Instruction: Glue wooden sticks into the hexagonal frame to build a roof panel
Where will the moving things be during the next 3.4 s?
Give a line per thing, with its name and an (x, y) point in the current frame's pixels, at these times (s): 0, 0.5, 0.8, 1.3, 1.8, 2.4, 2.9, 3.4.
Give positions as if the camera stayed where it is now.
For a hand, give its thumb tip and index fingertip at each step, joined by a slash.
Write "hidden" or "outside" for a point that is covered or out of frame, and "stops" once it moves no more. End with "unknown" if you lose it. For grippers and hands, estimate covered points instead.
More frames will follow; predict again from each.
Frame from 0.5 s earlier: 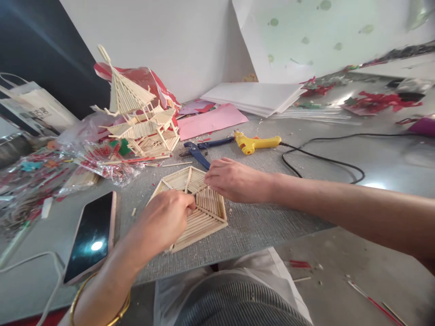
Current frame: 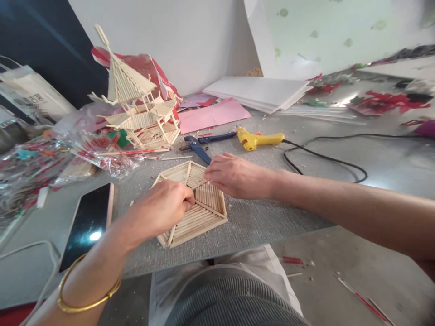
left hand: (186, 202)/(191, 209) (188, 202)/(192, 211) (188, 202)/(191, 213) (187, 194)/(184, 211) (176, 135)/(181, 144) (161, 143)/(165, 142) (165, 146)/(168, 146) (180, 154)/(183, 154)
right hand: (213, 183)/(213, 186) (214, 183)/(214, 185) (214, 184)/(212, 185) (215, 184)/(213, 186) (228, 147)/(212, 143) (277, 114)/(274, 117) (267, 147)/(260, 144) unknown

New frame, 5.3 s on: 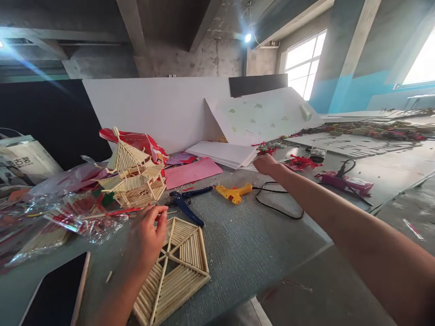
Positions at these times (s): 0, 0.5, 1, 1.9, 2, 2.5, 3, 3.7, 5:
yellow hot glue gun: (234, 193) (233, 193) (231, 193) (169, 169) (164, 176) (160, 170) (160, 169) (157, 178) (151, 182)
translucent glue stick: hidden hidden (155, 173) (163, 232) (164, 237) (143, 229) (149, 231) (139, 240) (143, 227)
left hand: (165, 213)/(167, 210) (180, 215)/(174, 195) (143, 204)/(142, 190) (168, 254)/(172, 251) (168, 246)/(173, 243) (148, 238)/(156, 238) (155, 242)/(162, 243) (140, 249)/(156, 242) (149, 226)/(157, 241)
right hand: (258, 169)/(257, 169) (198, 205)/(194, 208) (242, 196)/(236, 193) (175, 193)/(174, 180) (172, 202)/(171, 187) (163, 194)/(169, 181) (166, 191)/(171, 181) (170, 200)/(160, 190) (169, 200)/(159, 188)

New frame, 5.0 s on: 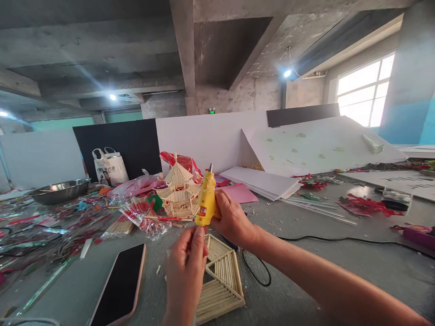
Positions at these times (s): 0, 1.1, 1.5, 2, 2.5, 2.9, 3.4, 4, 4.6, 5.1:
yellow hot glue gun: (207, 197) (262, 212) stops
blue-handled cutting pliers: (229, 243) (229, 243) (229, 243) (229, 243) (229, 243) (214, 219) (214, 198) (207, 212) (204, 212) (207, 215)
left hand: (207, 228)/(209, 242) (219, 263)/(220, 259) (174, 219)/(173, 215) (183, 214)/(184, 213) unknown
right hand: (214, 214)/(209, 203) (276, 209)/(259, 207) (219, 210)/(218, 212) unknown

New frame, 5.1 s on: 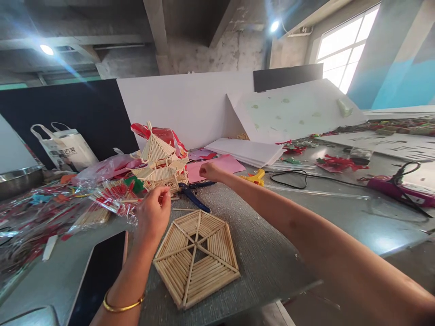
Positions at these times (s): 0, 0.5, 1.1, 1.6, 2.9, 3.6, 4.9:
thin wooden stick: (185, 209) (190, 210) (201, 211) (209, 235) (209, 236) (209, 236) (203, 229)
left hand: (168, 194)/(170, 192) (179, 211)/(182, 212) (191, 216)/(193, 219) (204, 241)/(207, 248) (203, 249)/(202, 256) (199, 251)/(201, 257) (199, 225)/(199, 227)
right hand: (201, 177)/(201, 179) (206, 202)/(206, 199) (208, 204)/(205, 208) (217, 235)/(218, 240) (221, 241)/(221, 246) (222, 242)/(223, 247) (222, 199)/(221, 199)

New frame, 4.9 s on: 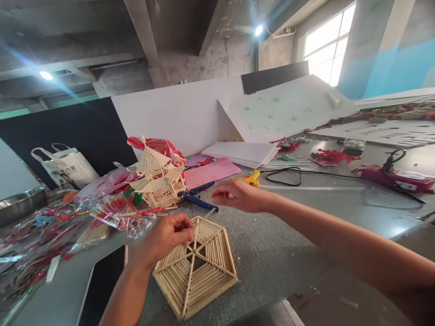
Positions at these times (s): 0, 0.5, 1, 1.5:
blue-handled cutting pliers: (195, 197) (197, 199) (200, 192) (199, 207)
thin wooden stick: (190, 237) (157, 193) (172, 200) (171, 194)
left hand: (194, 233)/(193, 235) (159, 202)/(156, 204) (171, 202)/(170, 205) (173, 206)/(174, 207)
right hand: (213, 205)/(214, 205) (197, 209)/(201, 198) (216, 203)/(213, 198) (218, 220)/(212, 212)

